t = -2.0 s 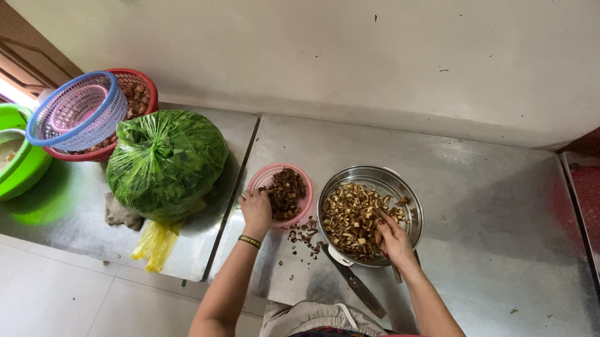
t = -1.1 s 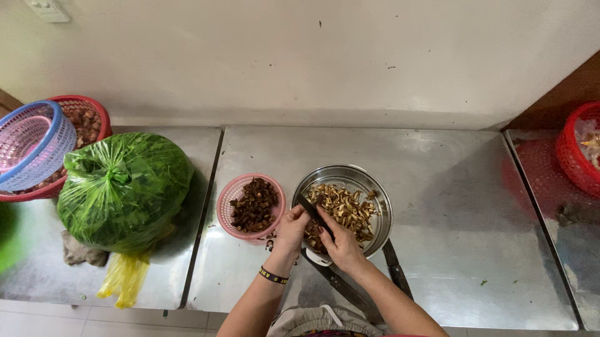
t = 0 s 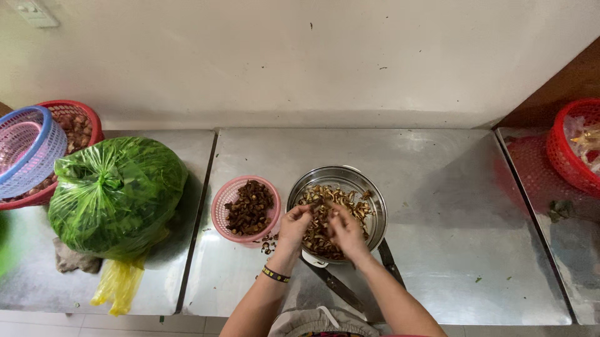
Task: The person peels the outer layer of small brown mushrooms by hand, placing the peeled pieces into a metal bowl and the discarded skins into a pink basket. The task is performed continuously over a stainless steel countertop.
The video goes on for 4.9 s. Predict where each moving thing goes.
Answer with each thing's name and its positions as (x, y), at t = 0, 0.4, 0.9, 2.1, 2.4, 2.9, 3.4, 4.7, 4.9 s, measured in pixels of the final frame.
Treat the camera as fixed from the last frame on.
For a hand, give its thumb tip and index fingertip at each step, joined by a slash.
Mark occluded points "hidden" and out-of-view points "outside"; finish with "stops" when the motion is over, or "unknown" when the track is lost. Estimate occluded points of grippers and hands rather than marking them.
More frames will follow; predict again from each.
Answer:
small dark-bladed knife: (336, 217) (320, 219) (338, 208) (319, 222) (318, 214) (335, 217) (325, 223) stops
left hand: (310, 211)/(313, 205) (311, 212)/(316, 210) (309, 211)/(312, 208) (310, 213)/(312, 211) (311, 213)/(313, 211) (317, 215)/(315, 209) (316, 215)/(319, 215) (312, 217)/(314, 217) (312, 219)/(315, 217)
right hand: (332, 220)/(328, 203) (321, 229)/(319, 205) (338, 212)/(337, 198) (323, 233)/(322, 209) (324, 224)/(319, 208) (340, 213)/(342, 236) (330, 233)/(328, 208) (331, 233)/(323, 211) (327, 234)/(319, 214)

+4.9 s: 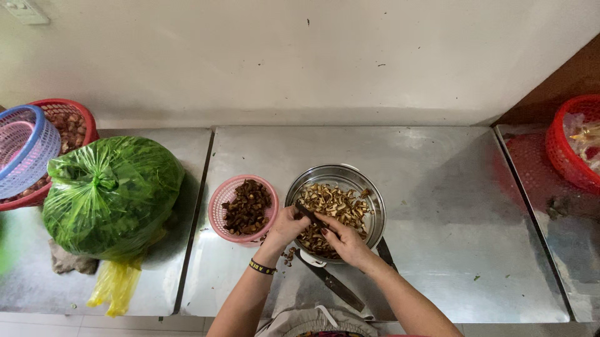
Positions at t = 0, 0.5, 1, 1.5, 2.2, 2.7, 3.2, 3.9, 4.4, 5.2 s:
small dark-bladed knife: (319, 223) (339, 215) (317, 221) (339, 223) (331, 222) (344, 220) (352, 224) (325, 226) (310, 221) (320, 213)
small brown mushroom: hidden hidden hidden hidden hidden hidden hidden (276, 205) (302, 217) (314, 214)
left hand: (310, 218)/(313, 216) (307, 215)/(306, 216) (310, 216)/(311, 216) (308, 215)/(308, 215) (312, 215)/(312, 216) (315, 217)/(315, 218) (281, 218)/(276, 213) (278, 208)/(280, 201) (304, 214)/(306, 210) (313, 212)/(314, 209)
right hand: (325, 233)/(317, 213) (337, 212)/(330, 204) (321, 229)/(315, 211) (335, 222)/(331, 204) (331, 230)/(326, 208) (343, 217)/(337, 207) (357, 220)/(347, 215) (332, 229)/(324, 218) (315, 233)/(313, 213) (324, 222)/(324, 204)

